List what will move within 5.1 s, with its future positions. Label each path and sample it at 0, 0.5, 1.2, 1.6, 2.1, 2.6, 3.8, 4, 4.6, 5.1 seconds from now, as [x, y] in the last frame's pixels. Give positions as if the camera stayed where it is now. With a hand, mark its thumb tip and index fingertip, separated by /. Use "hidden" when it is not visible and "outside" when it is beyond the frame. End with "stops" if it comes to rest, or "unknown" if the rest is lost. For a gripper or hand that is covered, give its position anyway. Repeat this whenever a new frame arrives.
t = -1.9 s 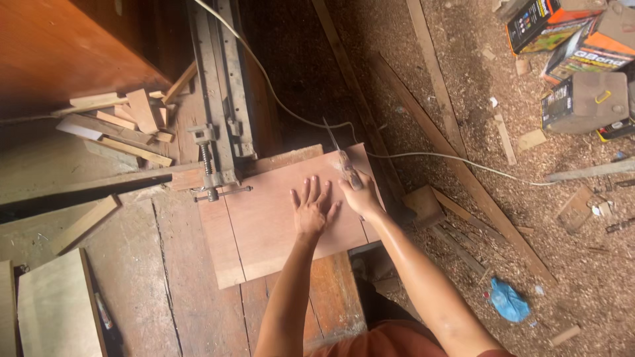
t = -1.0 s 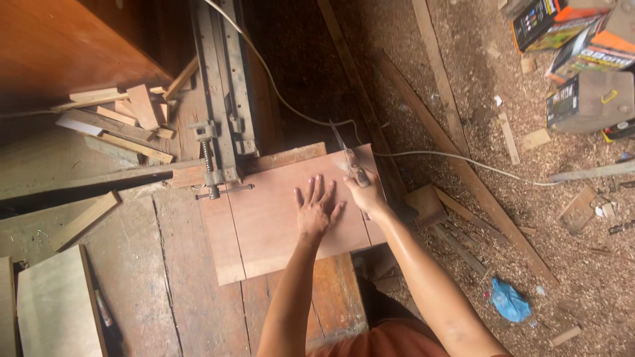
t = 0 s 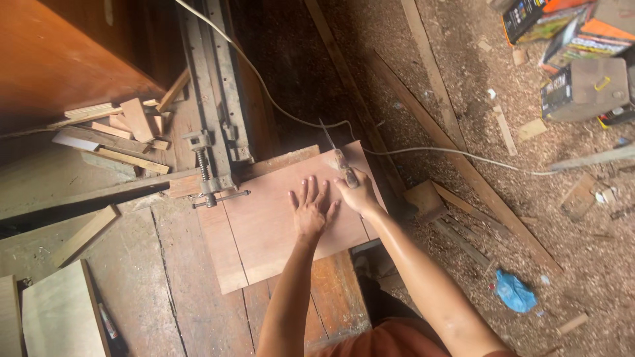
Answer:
wooden-handled hand saw: [340, 159] [362, 208] [348, 188] [359, 197] [343, 164] [348, 171] [353, 175] [353, 178] [354, 187] [362, 198]
left hand: [338, 203]/[325, 180] [336, 200]/[325, 178] [333, 196]/[320, 173] [341, 214]/[332, 190] [344, 218]/[335, 193] [344, 220]/[336, 196] [345, 202]/[339, 179] [346, 201]/[341, 178] [344, 197]/[338, 176] [343, 194]/[338, 172]
right hand: [338, 181]/[342, 178] [361, 252]/[369, 255] [349, 229]/[358, 231] [357, 234]/[364, 240] [340, 183]/[341, 184] [345, 197]/[348, 196] [348, 205]/[353, 209] [348, 210]/[353, 211] [351, 219]/[357, 226] [367, 234]/[366, 233]

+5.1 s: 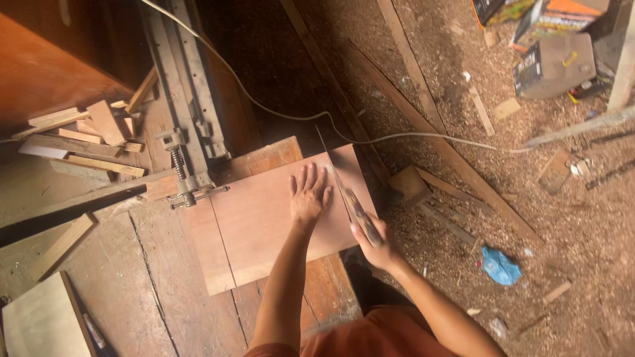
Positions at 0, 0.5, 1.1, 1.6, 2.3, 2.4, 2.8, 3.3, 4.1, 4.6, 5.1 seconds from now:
wooden-handled hand saw: [347, 191] [347, 198] [340, 170] [349, 189] [355, 219] [345, 193] [351, 213] [337, 167] [336, 170] [360, 225] [338, 189]
right hand: [354, 227]/[353, 226] [344, 238]/[348, 242] [335, 194]/[342, 203] [353, 221]/[354, 226] [359, 260]/[359, 254] [346, 221]/[349, 223] [350, 245]/[354, 220] [338, 193]/[342, 200] [335, 197]/[335, 201] [363, 271]/[362, 242] [335, 219]/[340, 228]

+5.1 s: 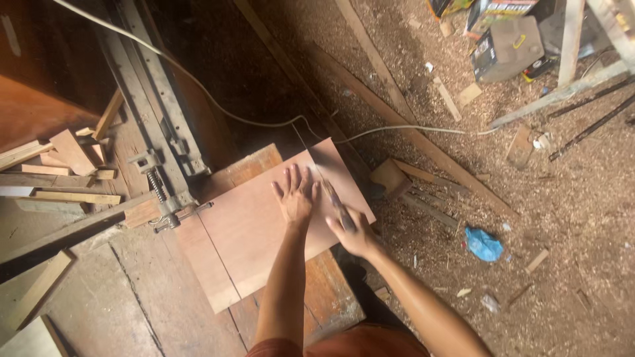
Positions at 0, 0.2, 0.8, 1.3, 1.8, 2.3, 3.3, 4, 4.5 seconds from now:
wooden-handled hand saw: [327, 185] [351, 224] [319, 164] [335, 192] [342, 207] [322, 162] [356, 216] [336, 230] [335, 234]
pinkish plywood board with marked lines: [272, 222] [272, 221] [272, 221] [273, 222] [271, 217] [272, 222] [272, 222] [262, 247] [266, 250]
left hand: [317, 184]/[305, 167] [317, 184]/[306, 167] [316, 188]/[306, 168] [319, 185]/[308, 168] [318, 182]/[307, 165] [319, 186]/[308, 167] [315, 187]/[306, 169] [305, 215]/[297, 194] [306, 224]/[295, 202]
right hand: [328, 215]/[335, 223] [360, 268]/[355, 255] [318, 188]/[320, 194] [339, 226]/[341, 225] [346, 244]/[347, 214] [325, 188]/[326, 193] [367, 261]/[376, 266] [347, 278]/[352, 280] [348, 276]/[352, 283]

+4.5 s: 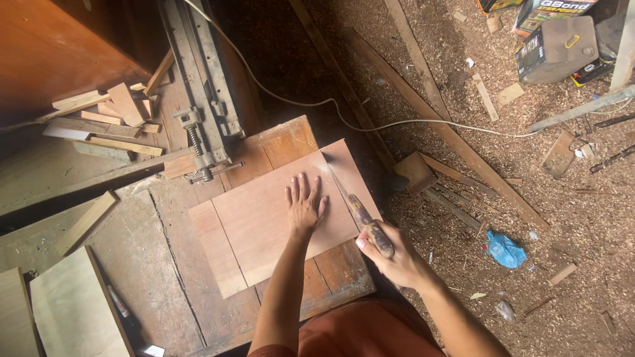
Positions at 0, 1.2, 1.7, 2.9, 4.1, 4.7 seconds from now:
wooden-handled hand saw: [353, 200] [365, 197] [362, 198] [364, 188] [348, 158] [360, 184]
pinkish plywood board with marked lines: [285, 217] [298, 206] [295, 207] stops
left hand: [326, 197]/[317, 176] [284, 228]/[267, 211] [312, 210]/[291, 193] [330, 200]/[317, 180] [335, 201]/[316, 182] [336, 204]/[317, 184]
right hand: [362, 240]/[364, 249] [371, 234]/[371, 236] [370, 235]/[370, 241] [372, 222]/[372, 228] [351, 175]/[349, 179] [365, 211]/[358, 207]

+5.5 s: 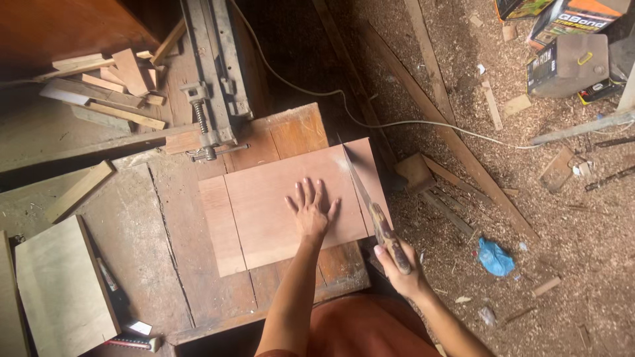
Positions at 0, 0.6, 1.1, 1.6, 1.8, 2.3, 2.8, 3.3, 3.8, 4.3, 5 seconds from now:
wooden-handled hand saw: [375, 208] [349, 156] [344, 151] [339, 141] [336, 137] [337, 139] [339, 138] [354, 171] [333, 129] [349, 147] [354, 166]
pinkish plywood board with marked lines: [294, 206] [294, 203] [293, 201] [288, 188] [287, 184] [286, 186] [285, 184] [284, 187] [282, 182] stops
left hand: [339, 199]/[319, 177] [340, 202]/[322, 180] [336, 199]/[317, 178] [311, 183]/[295, 160] [307, 181]/[291, 160] [308, 180]/[292, 159] [306, 177]/[289, 157] [306, 176]/[289, 155] [312, 179]/[291, 155] stops
right hand: [378, 248]/[381, 258] [342, 176]/[347, 182] [341, 179]/[346, 184] [334, 168]/[343, 175] [332, 166]/[340, 171] [333, 167]/[341, 172] [334, 164]/[339, 169] [353, 205]/[361, 214] [328, 149]/[334, 159] [348, 172]/[355, 184] [355, 193]/[359, 203]

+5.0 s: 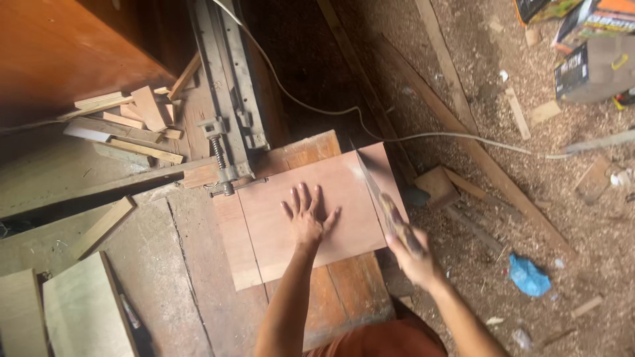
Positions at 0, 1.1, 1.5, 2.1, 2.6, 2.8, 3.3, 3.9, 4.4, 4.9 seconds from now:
wooden-handled hand saw: [386, 200] [360, 172] [366, 174] [371, 177] [376, 177] [377, 175] [376, 170] stops
small reddish wood strip: [200, 176] [200, 176] [200, 176] [200, 176] [200, 176] [200, 176] [200, 176] [213, 170] [213, 171] [209, 178]
left hand: [339, 207]/[316, 183] [332, 209]/[310, 183] [336, 206]/[314, 180] [303, 204]/[294, 183] [229, 213]/[227, 210] [228, 202]/[227, 195] [230, 204]/[232, 198] [231, 191]/[229, 163] [237, 178]/[202, 165] [204, 182]/[190, 178]
right hand: [388, 230]/[393, 240] [361, 203]/[369, 211] [367, 210]/[375, 219] [371, 211]/[380, 222] [369, 211]/[376, 218] [368, 209]/[376, 218] [374, 206]/[381, 213] stops

